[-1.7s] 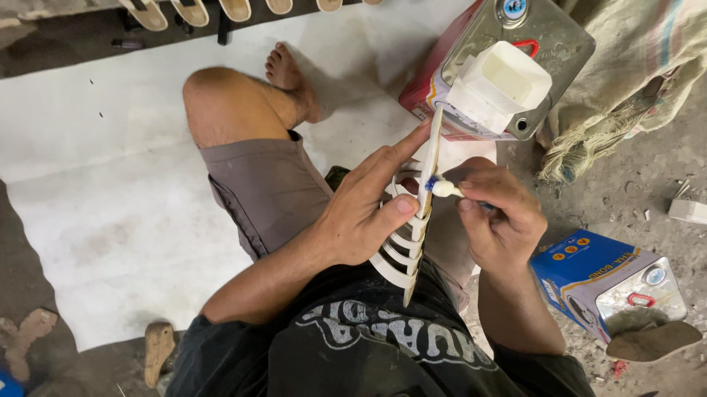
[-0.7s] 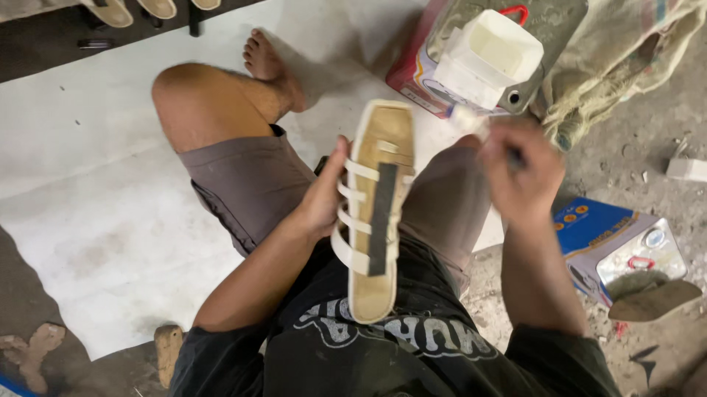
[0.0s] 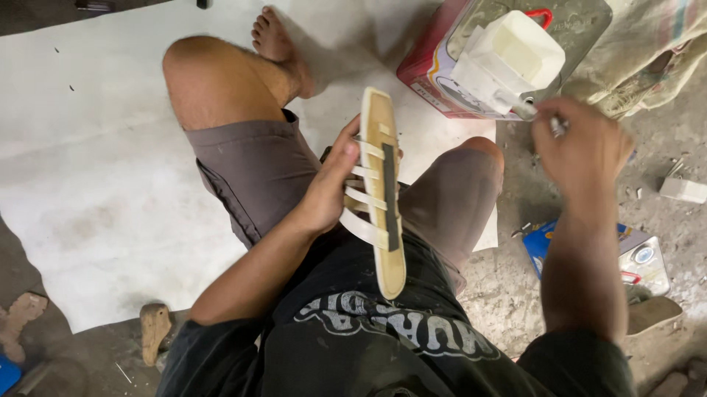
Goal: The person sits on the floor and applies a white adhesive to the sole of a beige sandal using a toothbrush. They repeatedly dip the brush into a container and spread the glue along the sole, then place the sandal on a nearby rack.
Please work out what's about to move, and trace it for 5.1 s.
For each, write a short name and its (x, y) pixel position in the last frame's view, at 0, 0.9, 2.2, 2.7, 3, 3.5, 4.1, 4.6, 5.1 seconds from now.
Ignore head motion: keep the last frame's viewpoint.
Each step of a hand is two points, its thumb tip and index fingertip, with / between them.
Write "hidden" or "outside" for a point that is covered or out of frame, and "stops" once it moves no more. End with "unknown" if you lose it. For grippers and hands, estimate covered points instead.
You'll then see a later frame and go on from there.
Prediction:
beige sandal with white straps: (380, 193) (416, 208) (418, 210) (404, 213) (389, 243) (396, 192) (414, 195) (407, 181) (406, 178)
blue and white toothbrush: (532, 112) (457, 184) (457, 188) (459, 148) (564, 69) (553, 103) (449, 194) (448, 209) (447, 206)
left hand: (353, 142)/(373, 114) (402, 175)/(408, 121) (397, 174)/(407, 121) (372, 164)/(417, 128) (346, 217)/(408, 180) (363, 182)/(402, 155) (396, 214)/(407, 151) (391, 189)/(393, 139) (395, 194)/(390, 137)
right hand: (542, 116)/(539, 111) (468, 187)/(470, 181) (468, 187)/(470, 183) (476, 156)/(479, 148) (562, 79)/(560, 63) (568, 101)/(569, 98) (459, 199)/(462, 190) (456, 206)/(460, 203) (457, 204)/(461, 198)

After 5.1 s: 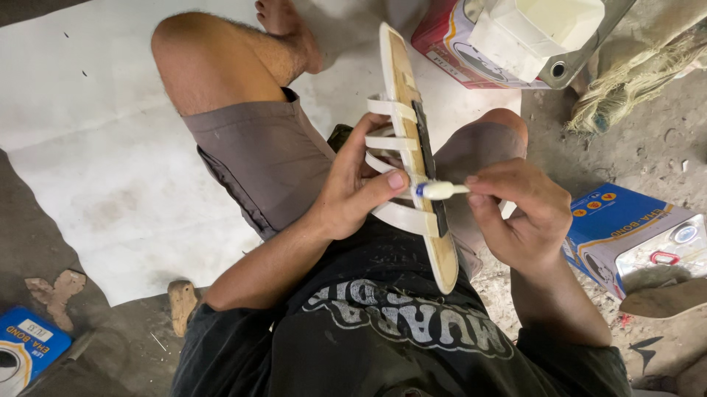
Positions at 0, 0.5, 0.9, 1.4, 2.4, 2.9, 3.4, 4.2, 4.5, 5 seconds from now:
beige sandal with white straps: (415, 160) (399, 139) (403, 140) (407, 140) (442, 117) (388, 112) (419, 108) (429, 139) (433, 140) (427, 165)
blue and white toothbrush: (461, 190) (474, 215) (469, 202) (492, 201) (564, 99) (516, 137) (476, 170) (460, 179) (469, 157) (485, 96)
left hand: (403, 178)/(398, 115) (393, 157)/(383, 97) (393, 158)/(383, 98) (388, 143)/(381, 96) (439, 149)/(435, 81) (392, 145)/(370, 101) (414, 158)/(409, 170) (422, 168)/(414, 132) (426, 180)/(430, 113) (418, 163)/(432, 78)
right hand: (473, 187)/(476, 181) (482, 209)/(488, 203) (480, 198)/(488, 194) (484, 212)/(496, 190) (569, 117)/(573, 102) (596, 26)/(586, 17) (491, 173)/(492, 158) (471, 180)/(474, 171) (477, 163)/(483, 155) (496, 106)/(503, 94)

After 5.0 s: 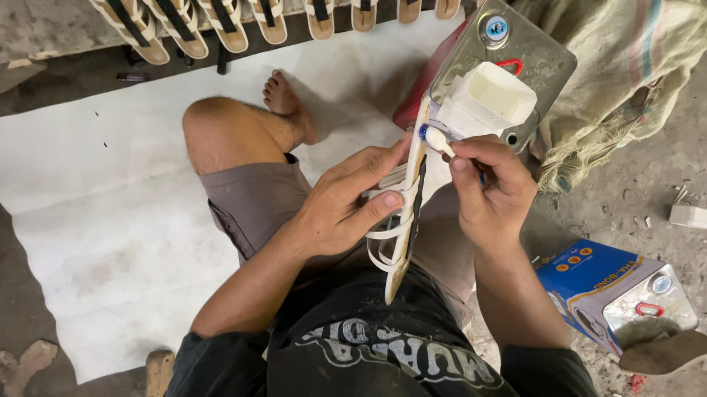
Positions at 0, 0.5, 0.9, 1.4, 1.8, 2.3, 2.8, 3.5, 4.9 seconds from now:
beige sandal with white straps: (407, 201) (378, 207) (369, 199) (365, 187) (370, 187) (357, 181) (384, 176) (380, 172) (333, 165)
blue and white toothbrush: (449, 151) (443, 160) (443, 184) (436, 190) (518, 91) (531, 126) (440, 199) (443, 205) (446, 102)
left hand: (399, 200)/(405, 137) (393, 180)/(397, 117) (386, 172)/(387, 110) (383, 168)/(382, 106) (340, 151)/(366, 130) (346, 181)/(348, 125) (391, 208)/(373, 131) (393, 210)/(370, 134) (366, 215)/(331, 127)
right hand: (457, 158)/(462, 149) (456, 161)/(459, 158) (456, 177)/(458, 174) (449, 185)/(452, 183) (531, 117)/(530, 107) (547, 129)/(543, 121) (450, 204)/(449, 196) (453, 207)/(454, 201) (438, 147)/(413, 127)

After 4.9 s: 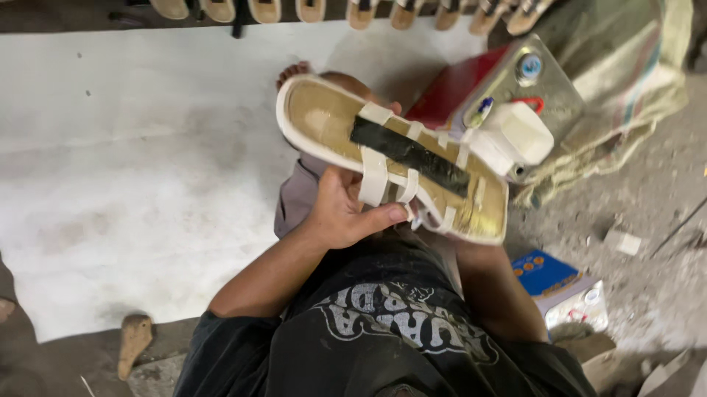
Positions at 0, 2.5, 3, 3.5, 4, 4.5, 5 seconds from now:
beige sandal with white straps: (395, 160) (47, 15) outside stops
blue and white toothbrush: (477, 119) (337, 74) (364, 99) (459, 119) (458, 156) (483, 169) (516, 228)
beige sandal with white straps: hidden hidden hidden hidden hidden (414, 85) (447, 193)
left hand: (403, 212)/(380, 121) (171, 46)/(118, 42) (329, 302)/(337, 284) (189, 174)/(174, 167) unknown
right hand: (462, 159)/(438, 135) (294, 116)/(326, 94) (318, 132)/(340, 115) (433, 130)/(426, 122) (433, 171)/(427, 166) (429, 184)/(431, 168) (475, 249)/(472, 235)

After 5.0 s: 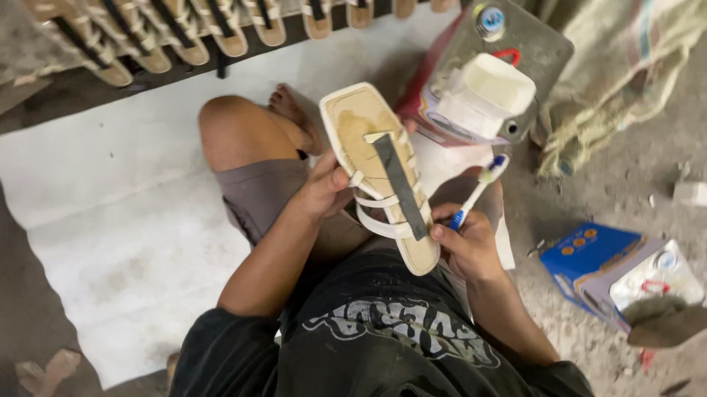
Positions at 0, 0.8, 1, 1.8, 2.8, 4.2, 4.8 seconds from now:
blue and white toothbrush: (475, 195) (525, 107) (510, 144) (441, 221) (444, 223) (467, 178) (461, 204)
beige sandal with white straps: (381, 179) (379, 173) (392, 170) (402, 173) (415, 194) (434, 225) (419, 227)
left hand: (339, 179)/(387, 122) (402, 205)/(361, 149) (408, 210)/(380, 170) (415, 221)/(400, 203) (423, 230)/(406, 184) (429, 232)/(433, 148) (410, 204)/(416, 133)
right hand: (438, 225)/(435, 211) (536, 121)/(534, 109) (520, 159)/(520, 145) (451, 222)/(454, 213) (449, 226)/(456, 216) (473, 185)/(481, 175) (466, 199)/(477, 194)

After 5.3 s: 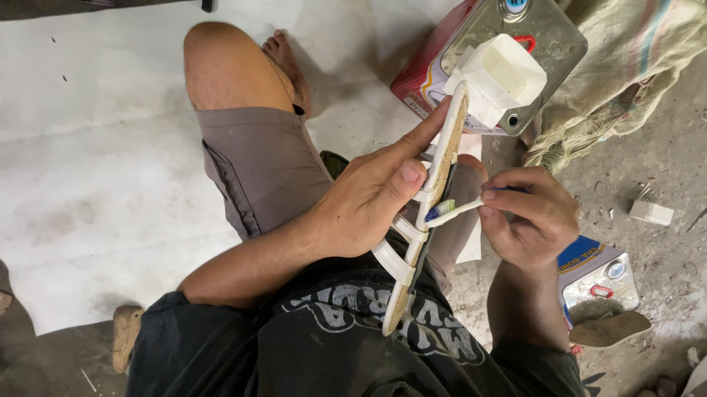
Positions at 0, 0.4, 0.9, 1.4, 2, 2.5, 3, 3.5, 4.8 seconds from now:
blue and white toothbrush: (466, 206) (477, 205) (485, 149) (525, 75) (463, 179) (449, 194) (451, 214) (459, 209) (466, 223)
beige sandal with white straps: (426, 210) (427, 213) (397, 227) (386, 191) (408, 199) (414, 198) (410, 184) (414, 184) (377, 140)
left hand: (417, 169)/(438, 104) (416, 175)/(443, 116) (373, 171)/(425, 162) (372, 169)/(387, 138) (402, 201)/(390, 121) (413, 212)/(397, 122) (409, 195)/(379, 107) (412, 207)/(386, 115) (365, 166)/(343, 84)
right hand: (481, 196)/(491, 190) (497, 196)/(500, 190) (500, 158)/(503, 153) (528, 82)/(527, 78) (471, 184)/(473, 173) (458, 193)/(463, 187) (461, 209)/(467, 205) (473, 207)/(478, 203) (437, 234)/(425, 211)

